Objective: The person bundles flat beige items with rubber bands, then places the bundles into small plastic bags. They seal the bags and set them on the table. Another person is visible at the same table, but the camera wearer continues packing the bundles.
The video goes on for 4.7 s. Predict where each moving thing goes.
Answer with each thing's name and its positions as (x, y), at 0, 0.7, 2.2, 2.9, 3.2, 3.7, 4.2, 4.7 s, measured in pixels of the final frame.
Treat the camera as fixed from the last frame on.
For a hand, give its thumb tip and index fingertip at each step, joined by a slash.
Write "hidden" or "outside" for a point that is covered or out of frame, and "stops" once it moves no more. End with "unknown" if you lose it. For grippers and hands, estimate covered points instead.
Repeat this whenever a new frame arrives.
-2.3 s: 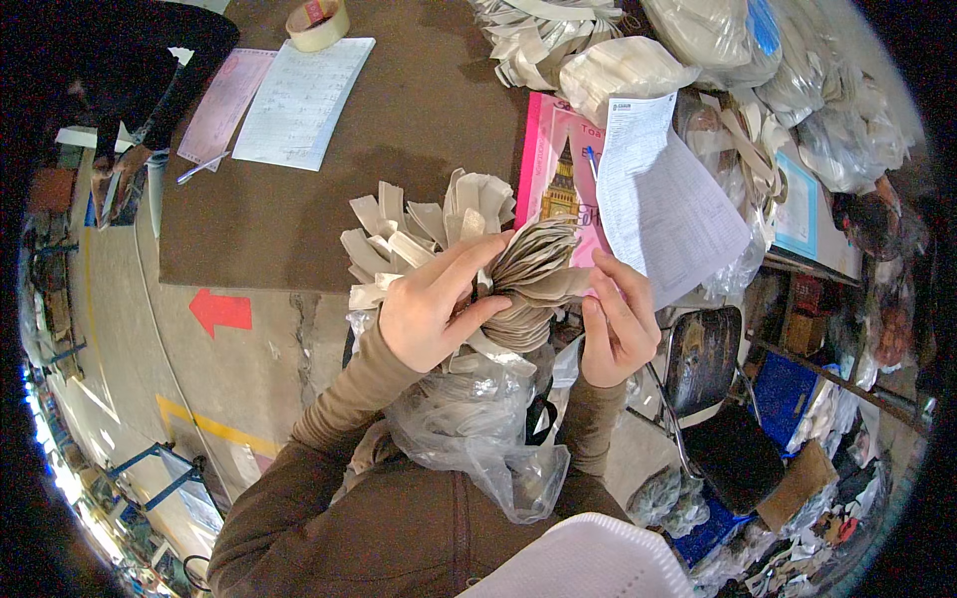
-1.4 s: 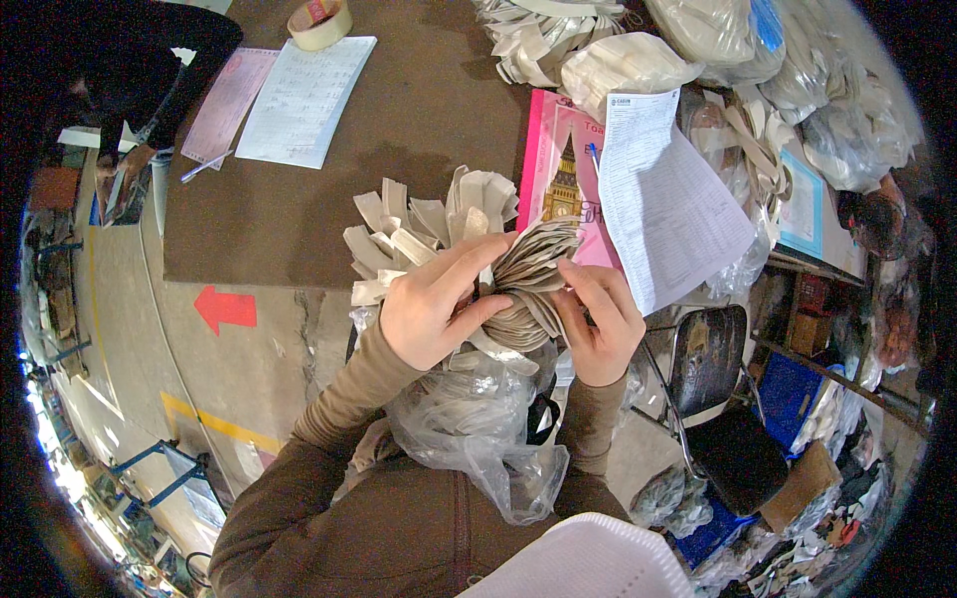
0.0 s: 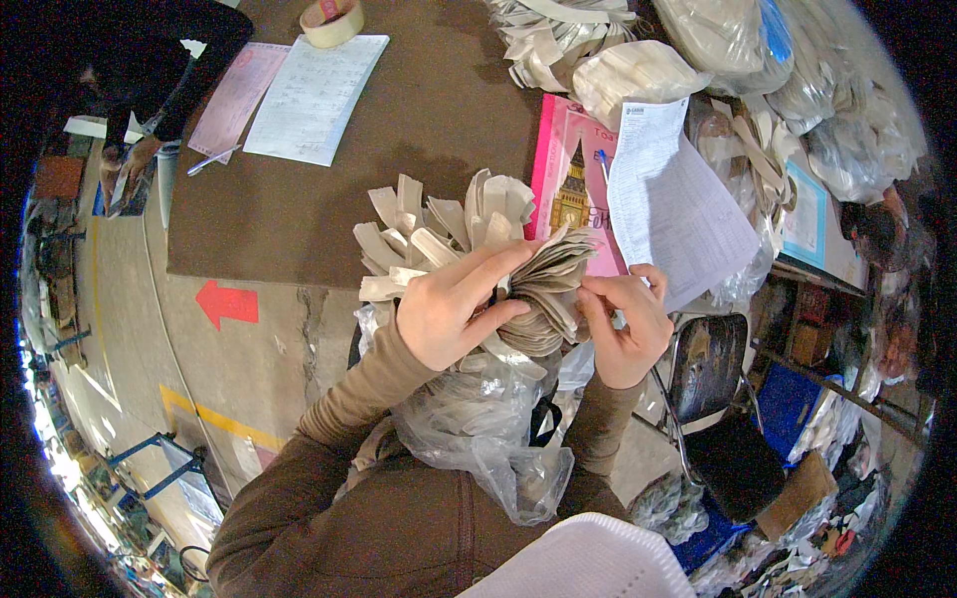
left hand: (518, 311)/(528, 244) (520, 313)/(530, 246) (522, 315)/(542, 273) (525, 313)/(535, 265) (522, 310)/(527, 253) (523, 311)/(534, 252) (523, 306)/(540, 248) (518, 303)/(537, 256)
right hand: (579, 289)/(588, 281) (582, 286)/(583, 269) (573, 285)/(580, 272) (574, 285)/(585, 289) (582, 279)/(596, 256) (582, 277)/(598, 252) (579, 282)/(586, 276) (593, 294)/(605, 261)

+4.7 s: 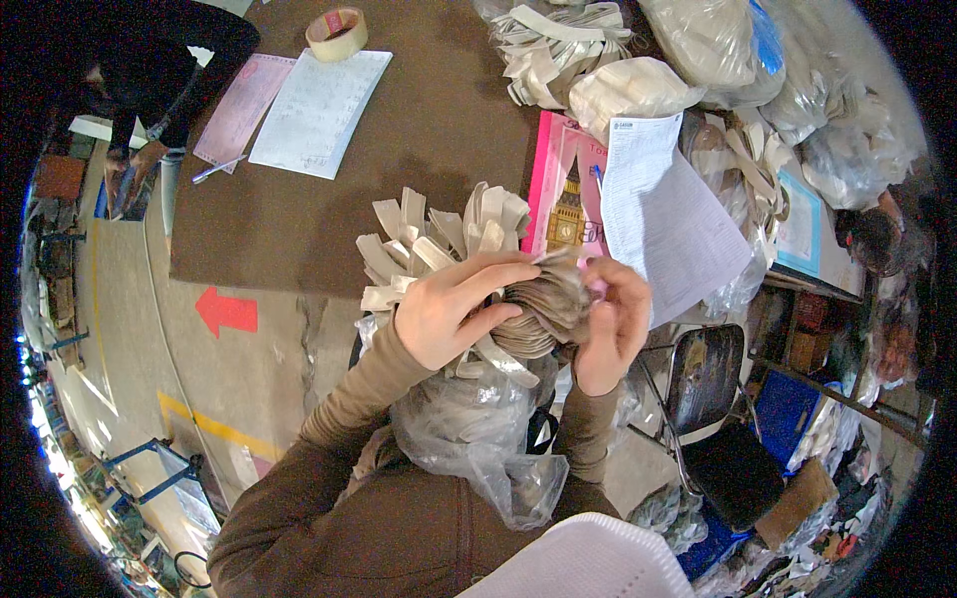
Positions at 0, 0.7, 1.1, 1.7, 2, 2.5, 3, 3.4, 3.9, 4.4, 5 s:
large fanned bundle of beige strips: (486, 272) (473, 240) (652, 286) (728, 436) (742, 441) (472, 300) (403, 313) (452, 330) stops
large clear plastic bag: (478, 437) (478, 437) (459, 405) (381, 491) (392, 444) (376, 482) (388, 374) (447, 335) stops
rubber-banded bundle of long beige strips: (559, 52) (559, 52) (559, 52) (559, 52) (559, 52) (559, 52) (559, 52) (559, 52) (559, 52) (558, 28) (457, 83)
left hand: (514, 313)/(533, 268) (388, 301)/(393, 286) (469, 481)/(491, 438) (290, 497)/(324, 443) (309, 520)/(350, 457) (326, 496)/(324, 371) (268, 389)/(291, 209) (304, 360)/(320, 219) (308, 198)/(381, 155) (433, 79)/(451, 68) (420, 86)/(435, 67)
right hand: (587, 305)/(598, 273) (512, 244)/(551, 201) (660, 333)/(707, 322) (758, 427)/(747, 402) (772, 438)/(761, 422) (573, 371)/(552, 285) (465, 373)/(414, 339) (553, 380)/(529, 284) (529, 74)/outside (544, 60)/(572, 37) (545, 45)/(552, 26)

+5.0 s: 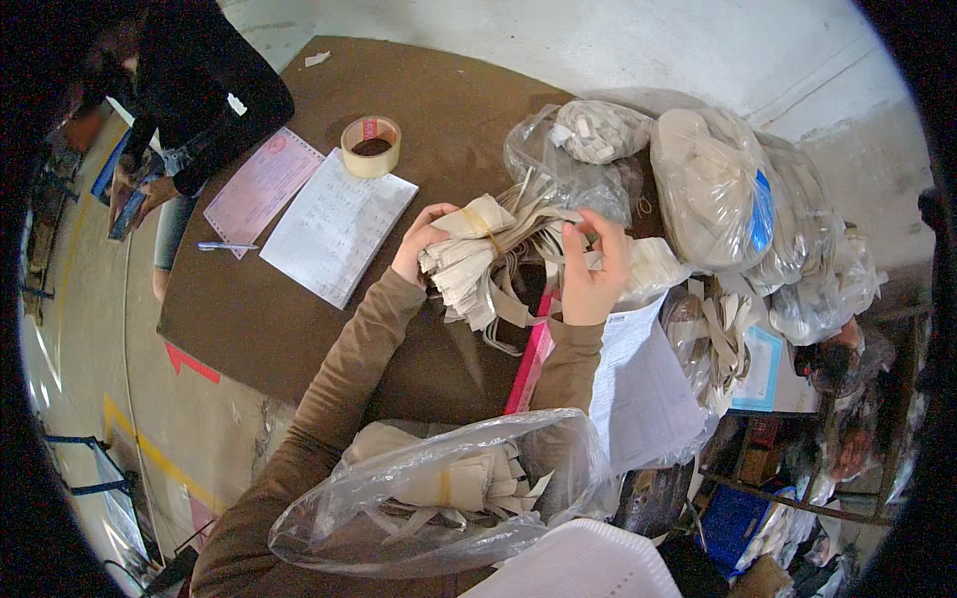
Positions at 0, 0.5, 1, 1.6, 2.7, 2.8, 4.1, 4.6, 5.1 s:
rubber-banded bundle of long beige strips: (481, 251) (505, 247) (515, 240) (519, 177) stops
small translucent plastic bag: (648, 266) (648, 266) (653, 268) (652, 279) (499, 230) (503, 231) (441, 236) (420, 199) (462, 203)
left hand: (442, 232)/(457, 211) (370, 214)/(432, 186) (476, 251)/(471, 212) (488, 288)/(499, 293) (491, 280)/(456, 193) (491, 283)/(459, 196) (410, 198)/(452, 191) (379, 200)/(415, 178) (418, 215)/(417, 224)
right hand: (569, 231)/(580, 213) (506, 240)/(537, 197) (600, 242)/(657, 232) (683, 284)/(682, 275) (547, 230)/(535, 202) (552, 230)/(536, 204) (477, 261)/(494, 198) (468, 280)/(483, 216) (530, 228)/(519, 230)

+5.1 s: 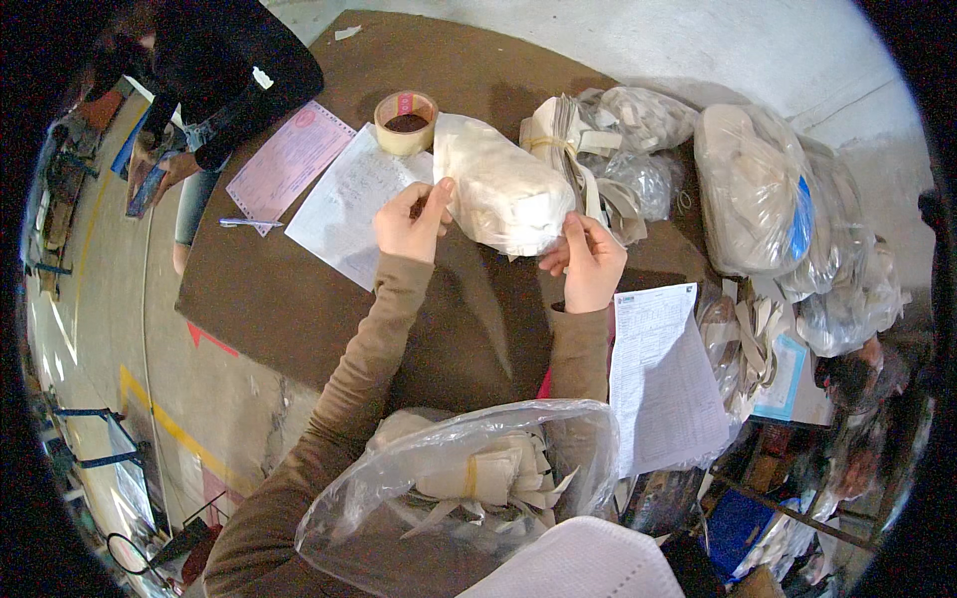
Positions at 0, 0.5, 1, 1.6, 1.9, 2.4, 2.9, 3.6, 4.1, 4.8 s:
small translucent plastic bag: (501, 187) (482, 177) (478, 164) (477, 163) (477, 163) stops
left hand: (453, 196)/(451, 205) (502, 241)/(514, 227) (500, 229)/(504, 220) (496, 240)/(505, 231) (494, 247)/(503, 237) (489, 247)/(496, 238) (497, 258)/(502, 243) (485, 266)/(491, 257) (477, 262)/(482, 256) (491, 233)/(497, 226)
right hand: (570, 216)/(558, 217) (569, 218)/(565, 210) (521, 239)/(528, 234) (508, 245)/(518, 239) (510, 251)/(517, 242) (565, 231)/(573, 230) (512, 251)/(517, 245) (575, 230)/(570, 232) (537, 232)/(536, 236) (505, 255)/(517, 251)

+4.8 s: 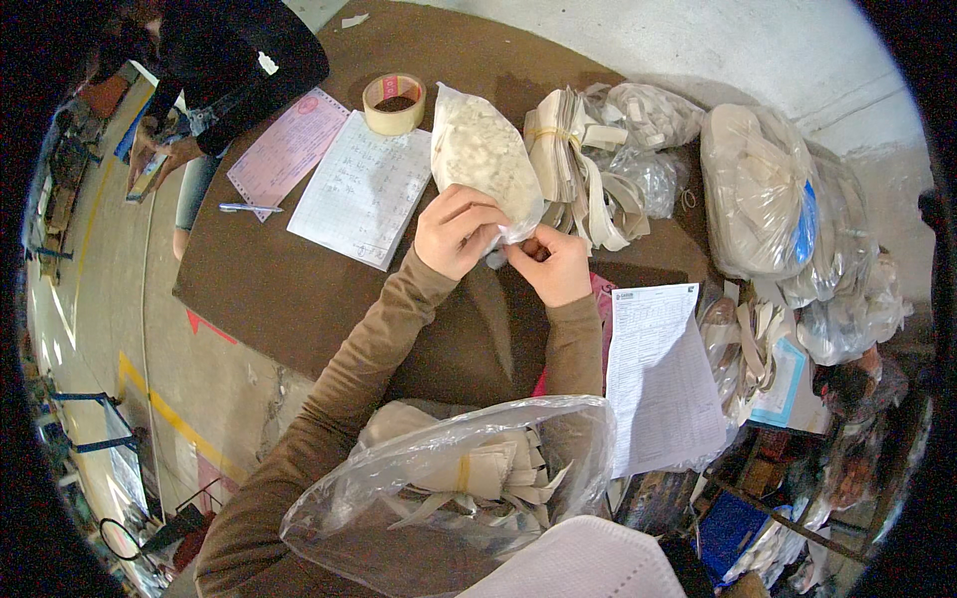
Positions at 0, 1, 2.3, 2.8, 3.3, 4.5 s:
left hand: (493, 224)/(500, 217) (505, 234)/(510, 222) (507, 266)/(499, 256) (515, 256)/(506, 241) (512, 247)/(508, 235) (523, 258)/(524, 246)
right hand: (507, 247)/(519, 243) (547, 215)/(549, 213) (559, 227)/(573, 196) (535, 241)/(539, 231) (570, 225)/(580, 218) (549, 247)/(554, 223)

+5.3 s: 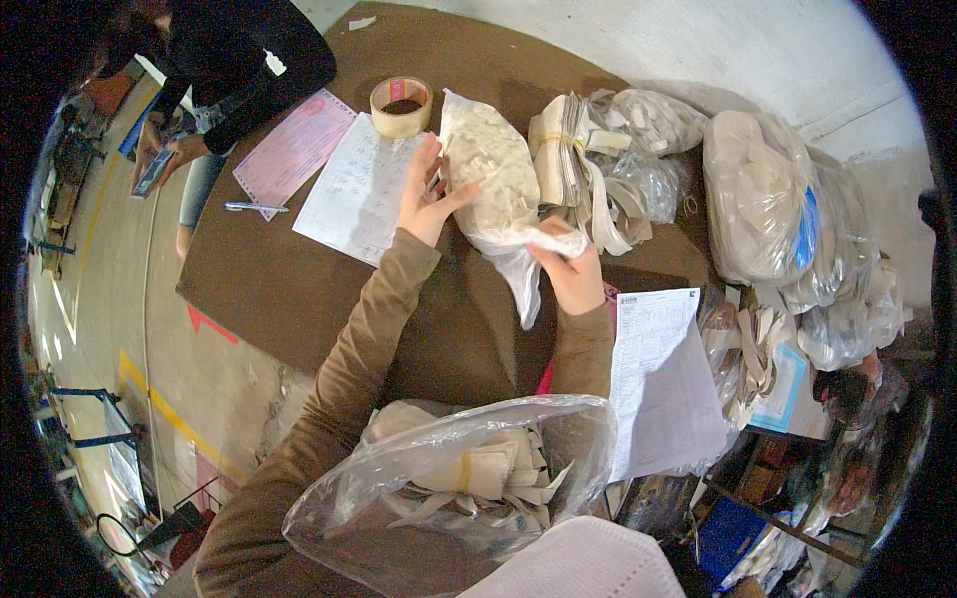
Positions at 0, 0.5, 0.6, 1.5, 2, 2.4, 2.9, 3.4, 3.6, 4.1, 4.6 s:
large clear plastic bag: (453, 486) (453, 486) (453, 486) (453, 486) (453, 486) (453, 486) (453, 486) (453, 486) (453, 486) (453, 486) (466, 468)
small translucent plastic bag: (493, 187) (478, 268) (480, 269) (576, 260) (593, 306) (640, 244) (608, 146) (485, 160) (462, 164) (415, 171) (415, 171)
small banded bundle of cream tabs: hidden hidden hidden hidden hidden hidden hidden (582, 214) (603, 213) (619, 222) (638, 236)
left hand: (468, 180)/(435, 138) (455, 173)/(465, 163) (450, 168)/(465, 164) (646, 188)/(649, 221) (645, 278)/(652, 276) (702, 163)/(719, 161) unknown
right hand: (524, 254)/(528, 240) (523, 333)/(509, 340) (552, 286)/(522, 298) (625, 216)/(586, 186) (645, 247)/(634, 229) (680, 247)/(645, 211) (599, 219)/(619, 190) (584, 234)/(609, 199) (604, 233)/(623, 212) (624, 234)/(652, 202) (548, 517)/(546, 507)

